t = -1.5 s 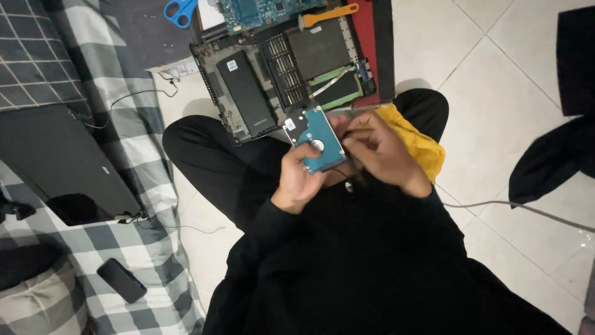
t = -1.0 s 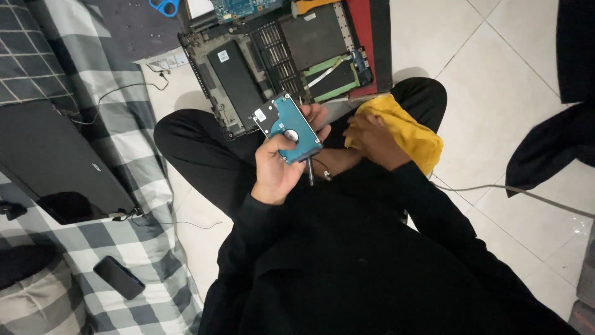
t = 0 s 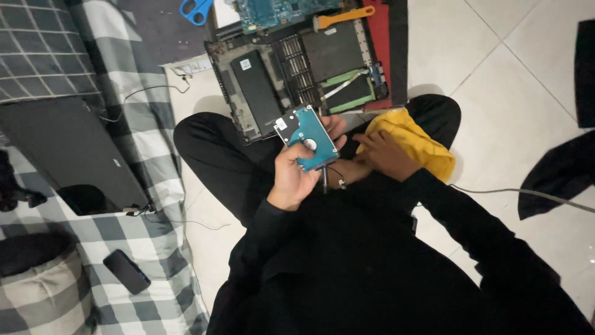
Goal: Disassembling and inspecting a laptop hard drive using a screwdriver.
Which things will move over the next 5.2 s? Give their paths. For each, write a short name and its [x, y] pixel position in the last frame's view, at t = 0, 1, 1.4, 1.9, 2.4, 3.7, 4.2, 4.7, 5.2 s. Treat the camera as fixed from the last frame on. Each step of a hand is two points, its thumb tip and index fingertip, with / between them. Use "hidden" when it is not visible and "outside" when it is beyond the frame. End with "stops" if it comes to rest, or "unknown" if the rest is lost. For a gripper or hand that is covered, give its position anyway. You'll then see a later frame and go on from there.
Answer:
laptop hard drive with blue circuit board: [306, 138] [303, 137] [303, 142] [328, 163] [321, 153] [353, 135] [348, 144] stops
black precision screwdriver: [324, 179] [323, 179] [323, 178] [329, 198] hidden hidden hidden hidden hidden
left hand: [313, 158]/[328, 116] [310, 157]/[324, 116] [313, 161]/[326, 121] [337, 184]/[348, 149] [351, 151]/[354, 140] [339, 142]/[336, 135] [342, 148]/[352, 154] [346, 154]/[340, 157] [345, 145]/[341, 150]
right hand: [362, 155]/[358, 157] [365, 155]/[360, 156] [348, 148]/[351, 146] [359, 133]/[363, 131] [357, 143]/[356, 141] [358, 140]/[357, 141] [354, 151]/[351, 152] [353, 149]/[346, 150] [356, 148]/[348, 147]

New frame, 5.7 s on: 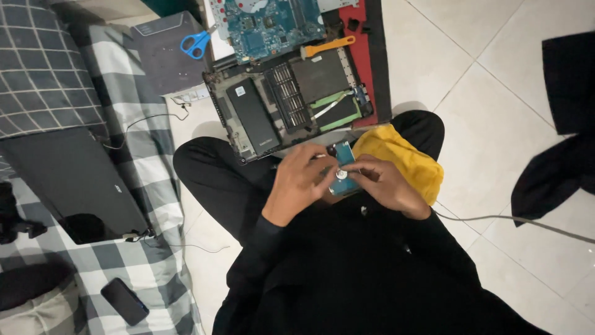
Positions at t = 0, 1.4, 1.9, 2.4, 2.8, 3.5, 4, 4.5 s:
laptop hard drive with blue circuit board: [340, 168] [348, 180] [356, 181] [357, 185] [355, 186] [354, 185] [346, 183] [334, 172]
black precision screwdriver: hidden [343, 162] [351, 166] [348, 171] [350, 171] [346, 172] [335, 175] [326, 178]
left hand: [337, 166]/[334, 168] [312, 137]/[315, 135] [321, 144]/[324, 140] [329, 157]/[328, 154] [331, 159]/[333, 156] [324, 161]/[328, 158] [314, 171]/[320, 169] [303, 166]/[309, 169]
right hand: [351, 173]/[342, 168] [344, 167]/[333, 144] [353, 171]/[337, 144] [355, 180]/[339, 157] [356, 181]/[338, 161] [354, 180]/[334, 163] [350, 185]/[326, 172] [332, 187]/[316, 173]

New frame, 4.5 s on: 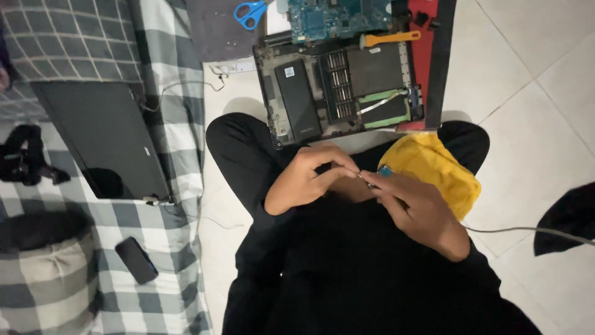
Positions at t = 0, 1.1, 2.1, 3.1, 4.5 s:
laptop hard drive with blue circuit board: [381, 180] [381, 195] [383, 194] [383, 199] [409, 199]
black precision screwdriver: [372, 183] [388, 186] [391, 191] [377, 192] [400, 181]
left hand: [355, 170]/[361, 173] [220, 60]/[224, 63] [223, 49]/[229, 46] [280, 113]/[283, 113] [388, 166]/[392, 168]
right hand: [377, 194]/[362, 177] [380, 192]/[372, 172] [381, 199]/[373, 177] [371, 196]/[359, 177] [404, 192]/[398, 168]

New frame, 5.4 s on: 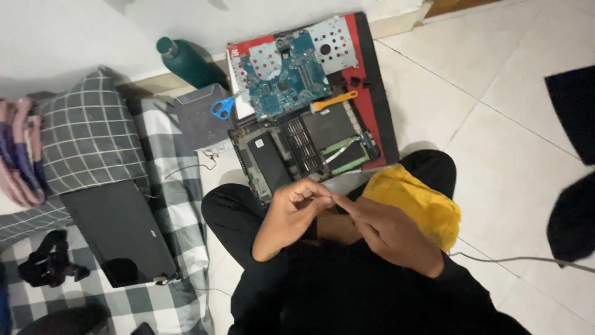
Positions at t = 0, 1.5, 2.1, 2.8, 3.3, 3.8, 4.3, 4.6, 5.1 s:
laptop hard drive with blue circuit board: hidden [374, 225] [360, 201] [326, 195] [325, 195] [317, 187] [309, 200] [311, 200] [320, 194]
black precision screwdriver: hidden [374, 202] [382, 178] [372, 202] [362, 219] [354, 213] [347, 221] [348, 223] hidden
left hand: [331, 197]/[334, 195] [360, 214]/[354, 219] [361, 188]/[358, 194] [336, 203]/[333, 149] [331, 212]/[330, 154] [321, 200]/[313, 156] [320, 217]/[311, 171] [319, 217]/[313, 170] [324, 208]/[326, 172]
right hand: [355, 214]/[334, 191] [377, 205]/[363, 190] [383, 185]/[377, 161] [367, 201]/[352, 180] [354, 215]/[335, 196] [345, 213]/[328, 197] [338, 215]/[322, 203] [339, 220]/[319, 208] [346, 218]/[327, 203]

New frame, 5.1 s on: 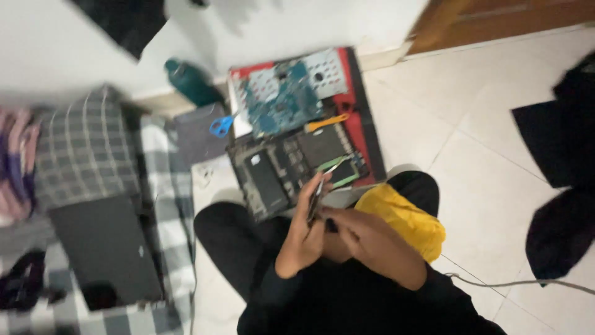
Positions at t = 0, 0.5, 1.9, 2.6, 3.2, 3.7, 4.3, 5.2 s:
laptop hard drive with blue circuit board: [317, 198] [316, 202] [338, 187] [349, 220] [350, 234] [353, 235] [355, 237] [340, 192]
left hand: [320, 212]/[323, 178] [324, 196]/[314, 174] [337, 197]/[339, 168] [349, 223]/[348, 209] [350, 238]/[353, 226] [353, 238]/[354, 227] [353, 239]/[354, 230] [339, 199]/[339, 189]
right hand: [341, 224]/[322, 209] [339, 216]/[319, 200] [351, 204]/[337, 191] [355, 224]/[351, 223] [368, 237]/[370, 239] [351, 240]/[350, 239] [359, 244]/[348, 233] [366, 219]/[363, 212]

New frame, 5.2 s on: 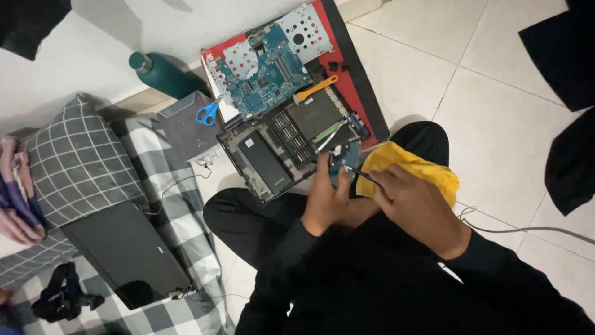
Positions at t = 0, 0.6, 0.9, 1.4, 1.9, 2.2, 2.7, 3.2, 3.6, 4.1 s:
laptop hard drive with blue circuit board: [343, 164] [330, 163] [330, 162] [328, 162] [326, 165] [326, 165] [327, 165] [327, 166] [336, 198] [341, 217]
black precision screwdriver: [368, 178] [353, 179] [354, 181] [363, 188] [362, 189] [363, 190] [362, 190] [365, 192] [360, 205] hidden
left hand: [343, 171]/[341, 161] [334, 176]/[323, 160] [337, 175]/[322, 157] [334, 177]/[323, 159] [331, 177]/[321, 158] [331, 178]/[321, 160] [332, 178]/[321, 158] [329, 180]/[326, 161] [337, 203]/[330, 193] [342, 216]/[342, 206]
right hand: [374, 188]/[369, 182] [370, 194]/[355, 179] [367, 197]/[355, 181] [362, 197]/[360, 183] [358, 188]/[358, 181] [356, 189]/[360, 183] [360, 195]/[359, 183] [362, 200]/[355, 183] [360, 211]/[354, 209] [357, 221]/[349, 222]

